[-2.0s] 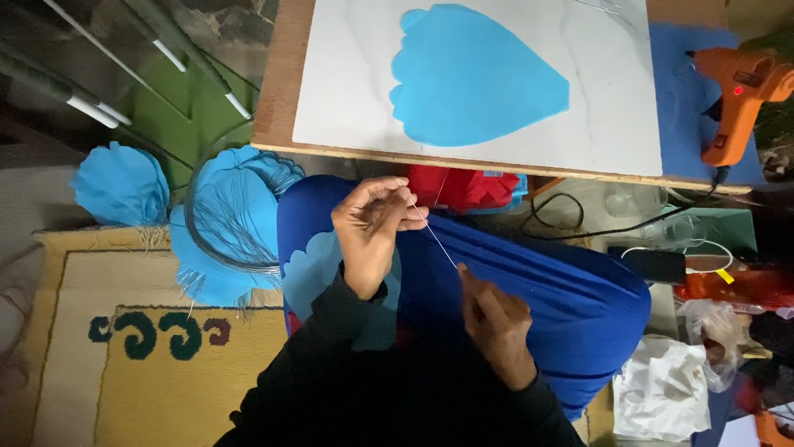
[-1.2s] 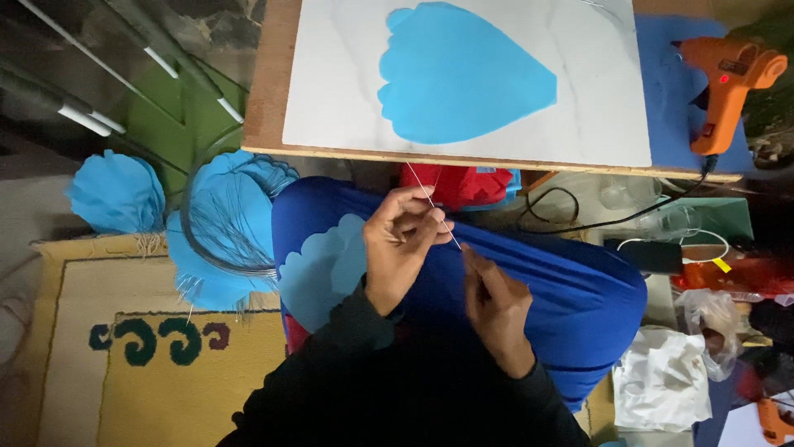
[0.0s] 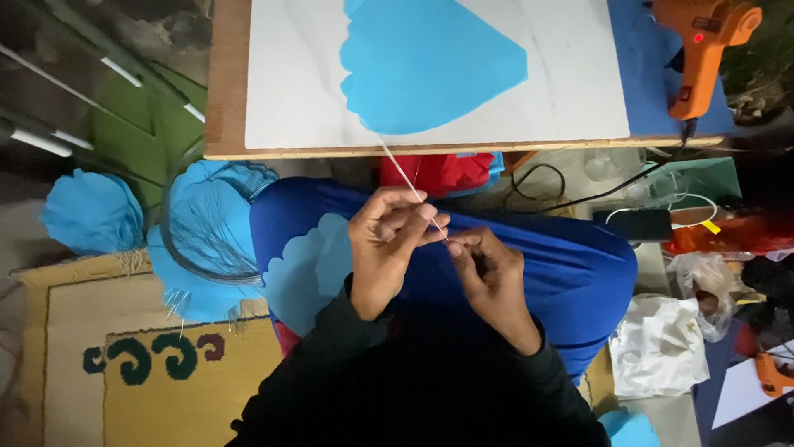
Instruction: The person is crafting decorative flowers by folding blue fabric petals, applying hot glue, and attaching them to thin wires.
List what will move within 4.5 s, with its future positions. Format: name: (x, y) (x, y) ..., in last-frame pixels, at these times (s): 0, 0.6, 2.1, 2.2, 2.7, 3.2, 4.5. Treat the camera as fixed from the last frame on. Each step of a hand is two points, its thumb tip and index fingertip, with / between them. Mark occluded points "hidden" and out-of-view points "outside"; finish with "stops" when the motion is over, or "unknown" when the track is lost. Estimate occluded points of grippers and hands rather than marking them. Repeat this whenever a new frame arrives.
thin silver wire: (406, 180) (406, 179) (430, 194) (429, 193) (427, 202) (422, 194) (385, 150)
left hand: (429, 211)/(423, 195) (437, 209)/(432, 197) (403, 164)/(400, 144) (402, 165)/(399, 144) (399, 171)/(397, 145) (403, 174)/(400, 161) (351, 117)/(347, 111)
right hand: (456, 245)/(447, 244) (460, 240)/(454, 242) (463, 247)/(460, 230) (465, 246)/(462, 231) (461, 262)/(452, 249) (460, 251)/(450, 236) (441, 200)/(423, 185)

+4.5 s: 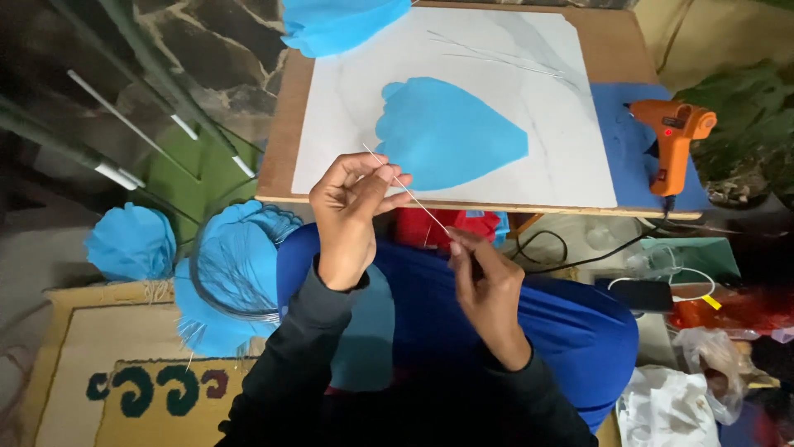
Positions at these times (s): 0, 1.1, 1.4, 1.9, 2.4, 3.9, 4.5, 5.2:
thin silver wire: (412, 196) (501, 123) (499, 127) (493, 129) (493, 131) (515, 147) (514, 147) (484, 172)
blue scalloped fabric petal: (445, 133) (471, 135) (468, 136) (462, 131) (458, 130) (469, 132) (469, 132) (470, 140)
left hand: (387, 169)/(384, 164) (467, 164)/(470, 122) (464, 130)/(467, 105) (469, 124)/(470, 105) (469, 124)/(471, 102) (470, 124)/(478, 106) (472, 125)/(484, 106) (457, 138)/(507, 121)
right hand: (455, 242)/(441, 228) (541, 165)/(525, 147) (531, 167)/(517, 152) (527, 171)/(513, 153) (524, 170)/(510, 155) (560, 198)/(542, 183) (560, 200)/(542, 185) (558, 162)/(548, 137)

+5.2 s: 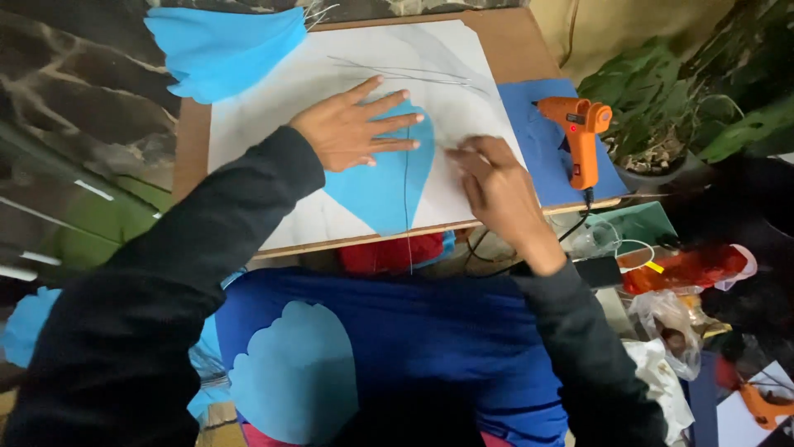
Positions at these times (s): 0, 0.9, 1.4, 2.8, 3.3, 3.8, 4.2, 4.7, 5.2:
thin silver wire: (406, 192) (396, 225) (381, 177) (369, 175) (388, 169) (378, 170) (371, 173) stops
blue scalloped fabric petal: (385, 164) (417, 142) (408, 147) stops
left hand: (372, 164)/(416, 140) (352, 146)/(356, 115) (283, 138)/(293, 120) (331, 205)/(338, 179) (331, 209)/(337, 179) (330, 210)/(334, 187) (290, 210)/(277, 156) (332, 227)/(317, 188) (337, 224)/(317, 186)
right hand: (466, 177)/(451, 155) (449, 191)/(443, 187) (452, 172)/(444, 168) (439, 167)/(436, 170) (487, 159)/(464, 167) (475, 172)/(446, 172) (468, 186)/(449, 173) stops

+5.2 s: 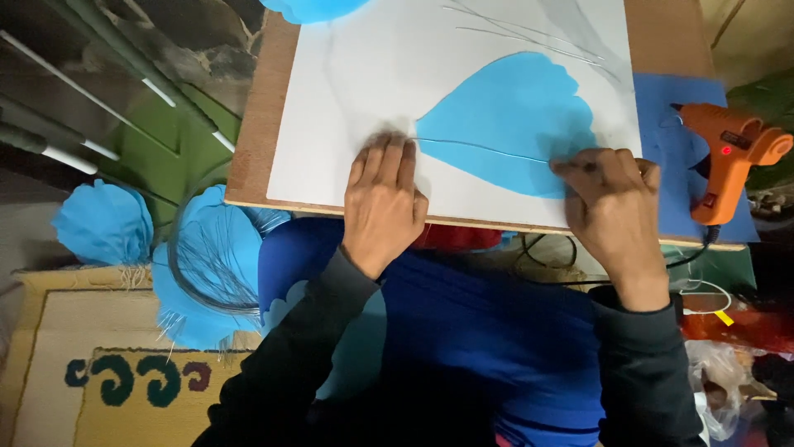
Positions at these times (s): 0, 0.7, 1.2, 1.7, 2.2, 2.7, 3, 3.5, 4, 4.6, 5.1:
thin silver wire: (463, 144) (472, 145) (473, 145) (473, 146) (484, 143) (484, 145) (478, 148) stops
orange hot glue gun: (729, 144) (729, 144) (729, 144) (729, 144) (729, 144) (747, 144) (781, 146) (584, 136) (565, 133) (562, 131) (568, 133)
left hand: (416, 192)/(406, 143) (451, 177)/(449, 138) (455, 182)/(454, 144) (463, 179)/(454, 145) (467, 179)/(455, 136) (470, 182)/(456, 139) stops
right hand: (575, 189)/(555, 168) (581, 184)/(548, 174) (579, 183)/(549, 172) (582, 184)/(550, 167) (742, 183)/(777, 163) (712, 168)/(727, 164) (741, 164)/(745, 169) (578, 161)/(594, 171) (558, 152)/(577, 162) (555, 151)/(578, 157) (560, 154)/(574, 149)

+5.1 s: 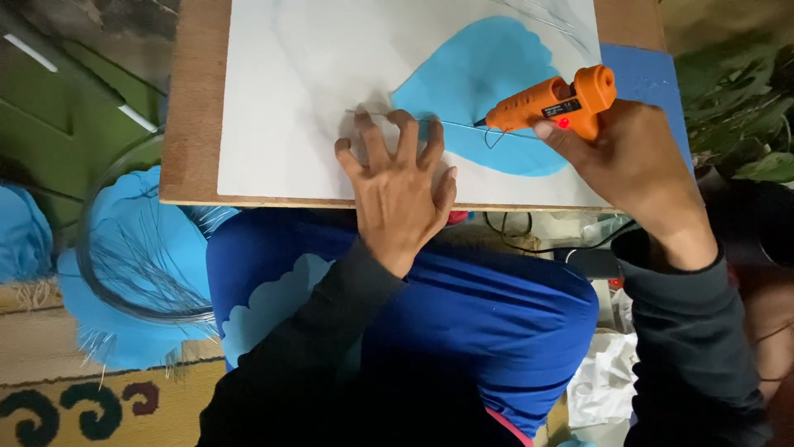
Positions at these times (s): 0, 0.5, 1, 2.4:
orange hot glue gun: (556, 107) (567, 109) (581, 112) (615, 119)
right hand: (543, 129)/(555, 124) (557, 131)/(578, 132) (567, 134)/(587, 131) (601, 142)/(641, 166)

